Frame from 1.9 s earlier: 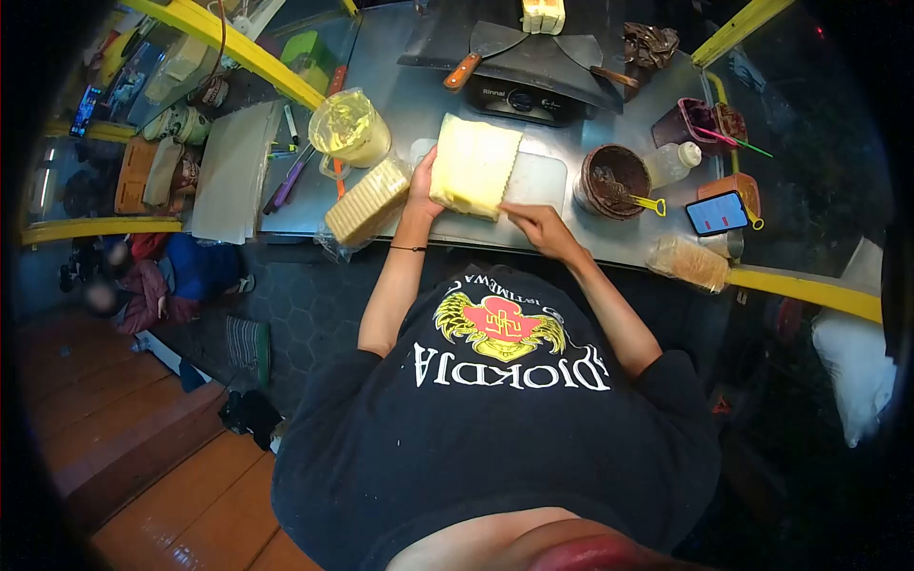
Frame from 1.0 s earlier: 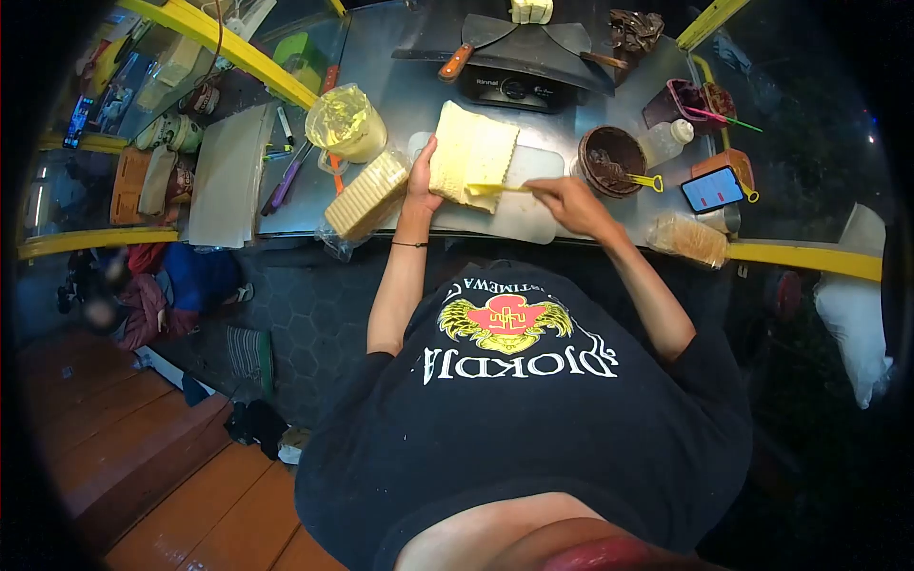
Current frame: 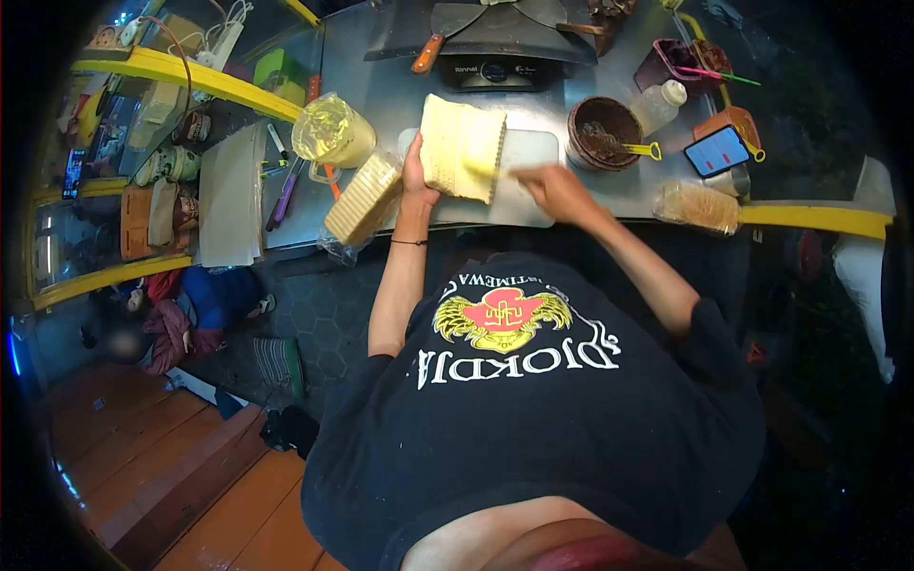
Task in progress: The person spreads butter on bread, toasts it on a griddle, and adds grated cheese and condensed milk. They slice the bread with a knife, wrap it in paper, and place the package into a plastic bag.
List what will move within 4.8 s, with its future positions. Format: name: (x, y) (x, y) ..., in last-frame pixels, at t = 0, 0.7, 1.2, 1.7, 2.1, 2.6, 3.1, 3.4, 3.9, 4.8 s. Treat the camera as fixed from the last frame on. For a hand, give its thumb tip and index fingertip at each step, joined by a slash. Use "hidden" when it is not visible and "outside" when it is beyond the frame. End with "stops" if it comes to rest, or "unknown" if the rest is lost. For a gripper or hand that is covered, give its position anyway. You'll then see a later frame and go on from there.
split-open white bread loaf: (463, 148) (461, 171) (463, 150) stops
toasted bread loaf: outside outside outside outside outside outside (230, 190) (216, 191) stops
yellow butter spreader: (487, 170) (334, 120) hidden hidden hidden hidden hidden hidden hidden hidden
metal scraper with orange wooden handle: (440, 36) (440, 36) (439, 30) outside outside (268, 116) (209, 312) (202, 324) (196, 201) (419, 45)
metal scraper with dark brown handle: (557, 23) (557, 23) (554, 18) outside outside outside (247, 172) (245, 201) (422, 31) (520, 30)
left hand: (420, 130)/(444, 120) (407, 132)/(410, 113) (421, 41)/(436, 59) outside outside/(397, 5) (240, 169)/(261, 165) (211, 347)/(231, 338) (205, 356)/(222, 347) (179, 250)/(202, 246) (399, 65)/(427, 75)
right hand: (531, 178)/(515, 168) (351, 124)/(354, 114) (575, 16)/(577, 21) outside outside outside (219, 161)/(223, 169) (227, 198)/(232, 204) (440, 39)/(434, 35) (545, 64)/(558, 53)

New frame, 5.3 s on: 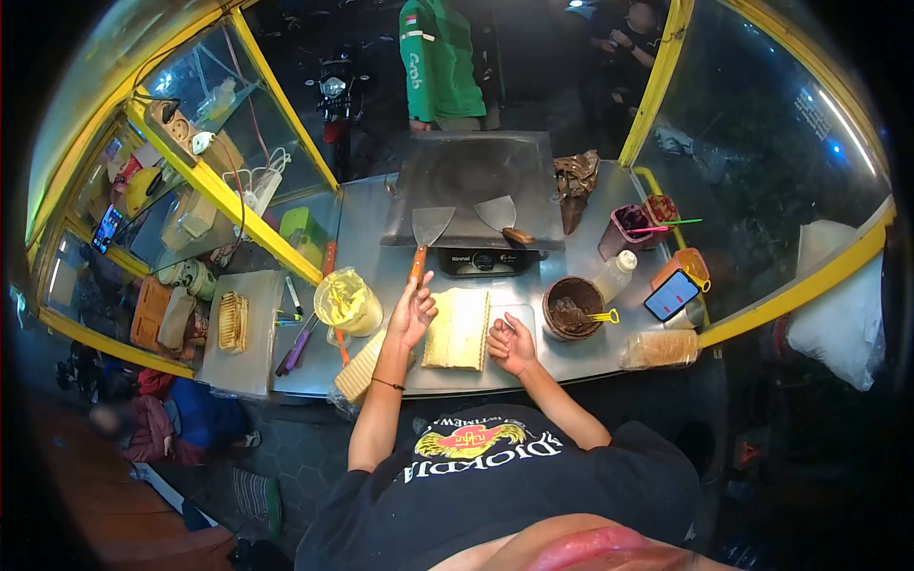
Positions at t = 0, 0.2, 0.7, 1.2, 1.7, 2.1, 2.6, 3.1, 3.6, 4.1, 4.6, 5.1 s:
flat metal hand grater: hidden hidden hidden hidden hidden hidden hidden hidden hidden hidden (247, 291) (246, 410)
left hand: (411, 275)/(430, 270) (420, 307)/(431, 305) (410, 365)/(420, 372) (350, 385)/(354, 379) (376, 372)/(370, 346) (389, 374)/(386, 357) (421, 346)/(413, 341) (276, 329)/(283, 327) (288, 293)/(288, 293) (278, 280)/(275, 283) (259, 311)/(262, 315) (265, 429)/(275, 421)
right hand: (507, 311)/(499, 324) (502, 311)/(498, 330) (509, 321)/(496, 332) (498, 354)/(492, 350) (499, 393)/(497, 393) (496, 359)/(494, 360) (500, 352)/(495, 351) (491, 323)/(485, 322) (493, 334)/(487, 349) (493, 348)/(486, 359) (324, 313)/(334, 317) (289, 258)/(291, 252)

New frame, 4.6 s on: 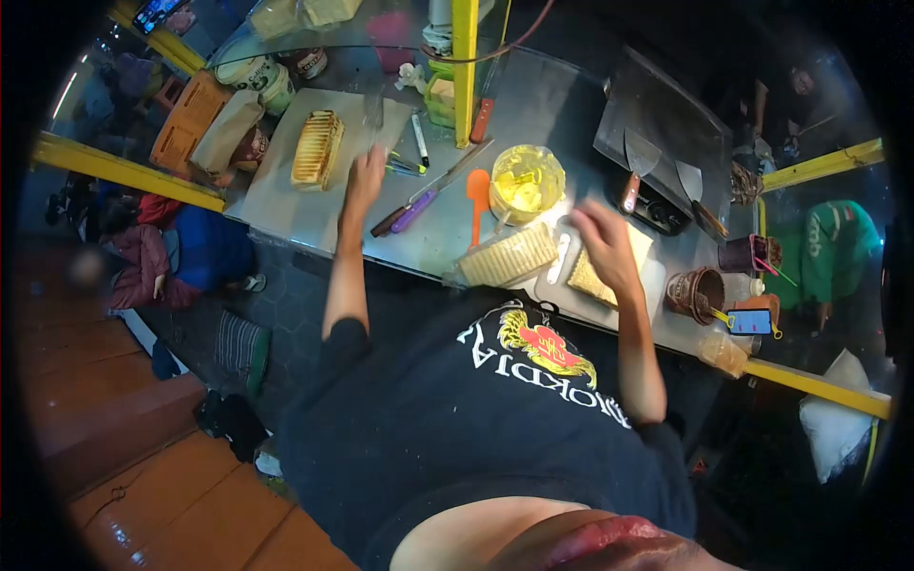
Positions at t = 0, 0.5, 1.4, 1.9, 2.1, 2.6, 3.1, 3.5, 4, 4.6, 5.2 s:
flat metal hand grater: (373, 117) (339, 286) (658, 277) (661, 294) (659, 281) (661, 290) (644, 288) (632, 262) (658, 280) (654, 273) (658, 288)
block of cheese: hidden hidden (677, 291) (667, 275) (654, 286) (654, 271) (652, 257) (605, 327) (651, 281) hidden hidden
left hand: (385, 149)/(381, 154) (360, 316)/(373, 304) (625, 298)/(630, 303) (642, 315)/(639, 316) (642, 308)/(637, 310) (646, 316)/(638, 316) (629, 306)/(626, 301) (619, 292)/(616, 282) (643, 306)/(636, 308) (637, 303)/(631, 303) (643, 314)/(635, 313)
right hand: (573, 211)/(572, 218) (433, 96)/(436, 90) (697, 279)/(677, 275) (673, 266)/(674, 264) (657, 282)/(660, 276) (658, 262)/(665, 243) (647, 262)/(658, 239) (631, 326)/(583, 296) (655, 274)/(655, 268) (652, 265)/(657, 245) (658, 249)/(664, 233)

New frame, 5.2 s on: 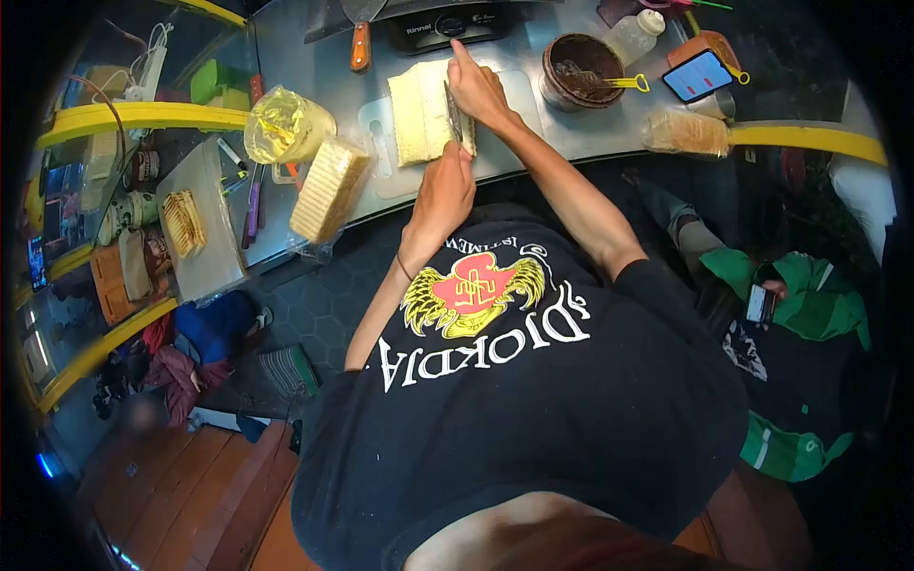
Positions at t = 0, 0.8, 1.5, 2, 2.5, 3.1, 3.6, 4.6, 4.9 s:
flat metal hand grater: (453, 110) (440, 108) (439, 109) (436, 103) (434, 108) (438, 112) (432, 106) (398, 134) (363, 150)
left hand: (464, 150)/(462, 153) (446, 145)/(447, 149) (450, 149)/(451, 150) (448, 143)/(449, 144) (452, 149)/(452, 151) (452, 150)/(454, 152) (443, 147)/(442, 146) (394, 168)/(409, 170) (358, 179)/(377, 181)
right hand: (452, 64)/(458, 41) (449, 103)/(448, 75) (446, 82)/(443, 53) (446, 84)/(437, 53) (440, 66)/(434, 37) (440, 77)/(429, 47) (442, 90)/(436, 56) (187, 138)/(203, 155) (184, 154)/(189, 143)

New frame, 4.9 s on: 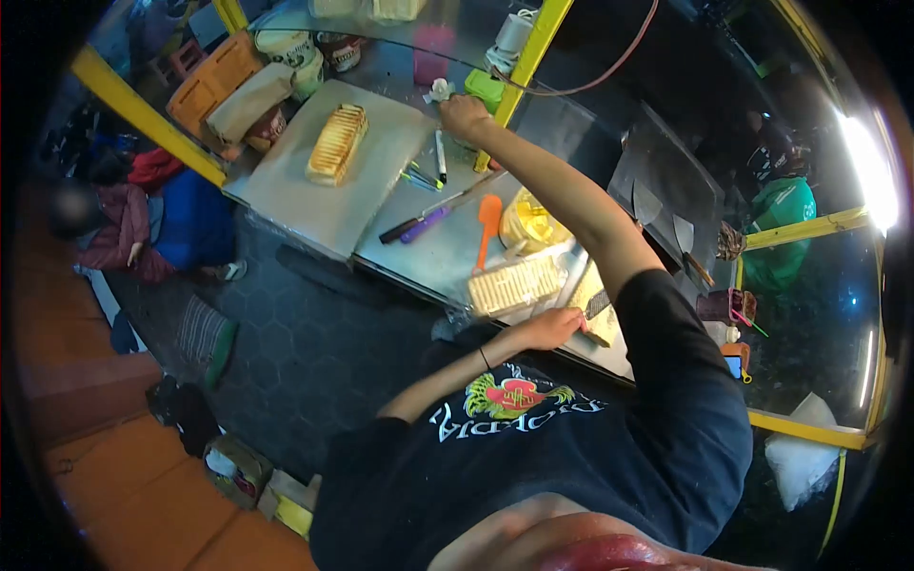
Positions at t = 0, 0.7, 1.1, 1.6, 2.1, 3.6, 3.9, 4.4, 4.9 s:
flat metal hand grater: (597, 304) (623, 305) (646, 303) (624, 287) (629, 291) (636, 299) (636, 301) (613, 319) (616, 315)
left hand: (580, 317)/(581, 326) (603, 331)/(612, 318) (597, 309)/(591, 288) (573, 274)/(565, 278) (606, 276)/(602, 267) (620, 287)/(616, 269) (616, 281)/(616, 267) (615, 280)/(618, 273) (601, 272)/(610, 276)
right hand: (438, 111)/(445, 109) (642, 319)/(633, 321) (652, 334)/(649, 331) (650, 321)/(648, 315) (655, 326)/(650, 321) (653, 332)/(649, 327) (654, 336)/(649, 331) (640, 356)/(638, 349) (638, 352)/(637, 346)

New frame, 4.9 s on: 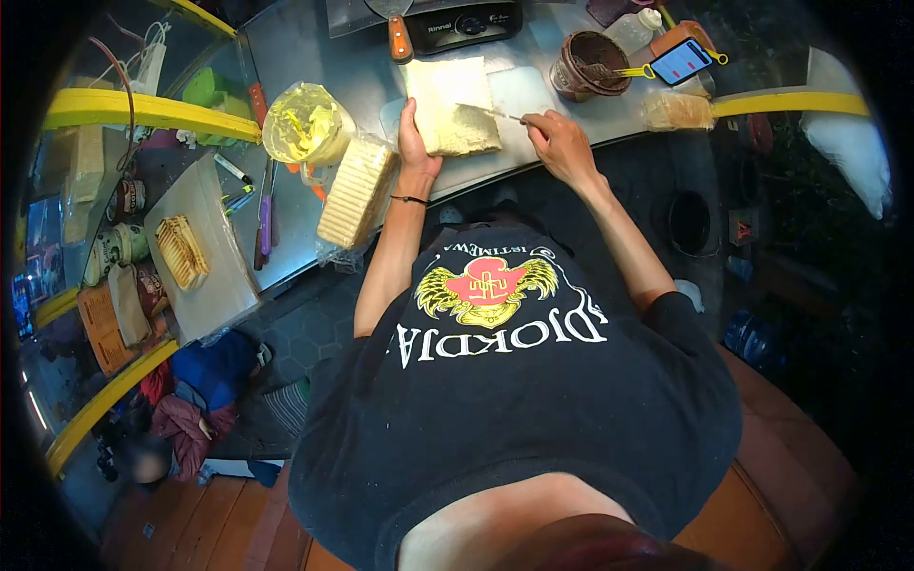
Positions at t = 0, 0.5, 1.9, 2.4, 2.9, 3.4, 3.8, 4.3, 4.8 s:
split-open white bread loaf: (451, 106) (455, 102) (484, 96) (471, 100) (468, 99) (460, 102) stops
flat metal hand grater: (481, 110) (493, 114) (516, 90) stops
condensed milk squeeze bottle: (631, 33) (631, 33) (631, 33) (631, 33) (631, 33) (702, 4) (566, 26) (511, 71) (525, 79)
left hand: (410, 97)/(430, 86) (418, 91)/(431, 80) (462, 86)/(447, 69) (439, 85)/(436, 75) (435, 86)/(429, 76) (422, 94)/(424, 81) (430, 89)/(426, 72) (419, 91)/(419, 73) (417, 93)/(420, 72)
right hand: (533, 127)/(528, 121) (546, 122)/(538, 118) (573, 122)/(571, 106) (823, 219)/(832, 222) (778, 86)/(772, 77) outside (592, 44)/(576, 14) (533, 84)/(514, 45) (532, 85)/(527, 52)

